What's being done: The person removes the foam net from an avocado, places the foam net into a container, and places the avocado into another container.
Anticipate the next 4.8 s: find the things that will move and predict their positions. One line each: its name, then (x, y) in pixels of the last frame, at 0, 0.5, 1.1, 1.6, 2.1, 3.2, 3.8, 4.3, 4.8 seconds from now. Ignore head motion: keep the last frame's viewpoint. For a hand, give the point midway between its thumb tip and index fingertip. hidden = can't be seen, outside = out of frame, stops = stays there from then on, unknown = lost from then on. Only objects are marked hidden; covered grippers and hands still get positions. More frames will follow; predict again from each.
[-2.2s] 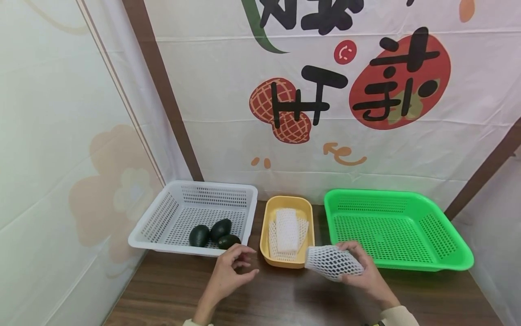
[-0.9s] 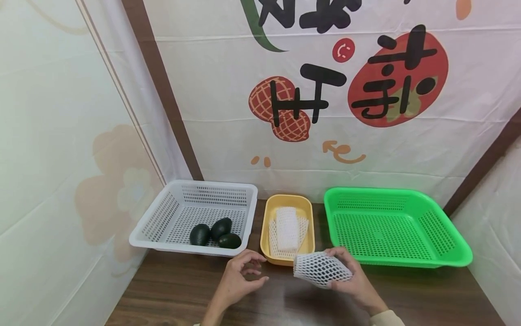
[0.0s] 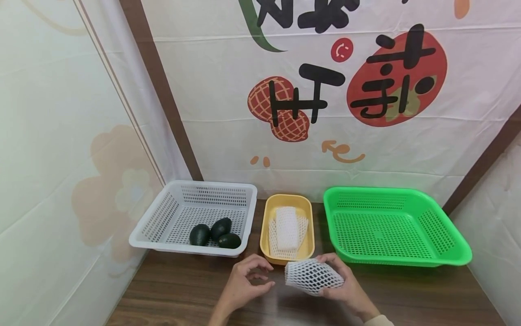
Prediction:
white foam net sleeve: (313, 275) (310, 279) (305, 285) (303, 286) (299, 287) (296, 288) (295, 287) (284, 281) (286, 283)
dark green avocado: (317, 276) (312, 280) (308, 285) (305, 287) (300, 288) (289, 288) (283, 287) (273, 282) (274, 283)
left hand: (262, 277) (266, 281) (267, 283) (268, 284) (270, 287) (276, 287) (275, 285) (263, 278) (264, 281)
right hand: (310, 276) (306, 279) (301, 283) (299, 285) (297, 286) (292, 286) (291, 284) (302, 281) (301, 280)

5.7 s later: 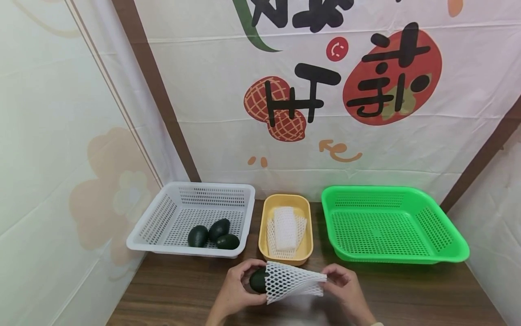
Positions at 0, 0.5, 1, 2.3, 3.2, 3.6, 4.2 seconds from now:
white foam net sleeve: (292, 281) (292, 280) (294, 274) (289, 245) (290, 229) (288, 224) (288, 223)
dark green avocado: (268, 281) (267, 280) (259, 270) (226, 229) (225, 221) (227, 219) (231, 222)
left hand: (256, 279) (255, 278) (247, 269) (215, 230) (214, 221) (217, 220) (221, 221)
right hand: (310, 279) (309, 280) (310, 274) (302, 250) (297, 235) (292, 232) (284, 231)

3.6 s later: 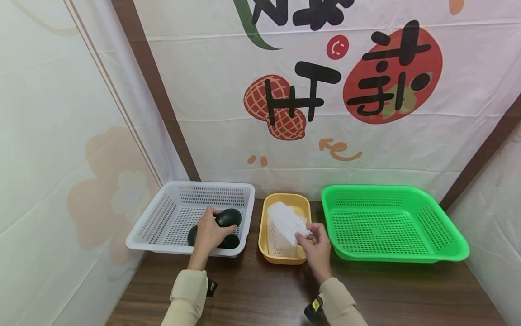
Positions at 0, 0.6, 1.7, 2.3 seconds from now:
right hand: (292, 231) (284, 230) (275, 231) unknown

